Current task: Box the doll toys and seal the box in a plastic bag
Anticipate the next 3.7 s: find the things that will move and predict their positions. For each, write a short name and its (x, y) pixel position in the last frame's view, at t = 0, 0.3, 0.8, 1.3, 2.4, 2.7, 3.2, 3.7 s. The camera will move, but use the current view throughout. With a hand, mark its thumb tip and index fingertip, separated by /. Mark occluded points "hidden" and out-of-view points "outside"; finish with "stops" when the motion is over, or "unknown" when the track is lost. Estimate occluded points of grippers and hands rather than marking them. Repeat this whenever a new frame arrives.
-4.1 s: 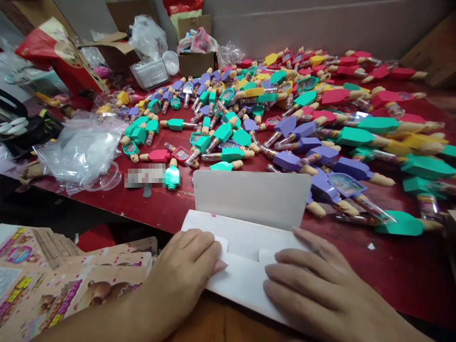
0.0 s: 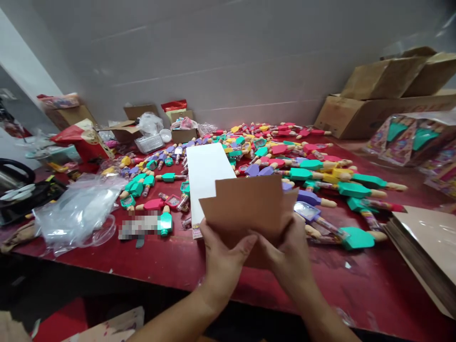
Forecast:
white cardboard display box with printed outside: (208, 185) (208, 185) (208, 185) (208, 185) (229, 168) (233, 169) (244, 174) (252, 163)
brown cardboard insert: (248, 215) (246, 250) (247, 211) (224, 185) (238, 243) (237, 246) (241, 245) (244, 231)
left hand: (248, 227)/(213, 212) (237, 231)/(238, 225) (189, 210)/(181, 208) (184, 184)/(188, 189) (213, 243)/(221, 234) (215, 239)/(219, 232) (227, 230)/(226, 234) (198, 251)/(194, 239)
right hand: (250, 226)/(270, 209) (245, 243)/(239, 225) (286, 204)/(321, 182) (260, 170)/(254, 179) (261, 229)/(253, 227) (250, 226)/(242, 231) (245, 228)/(237, 227) (251, 220)/(245, 218)

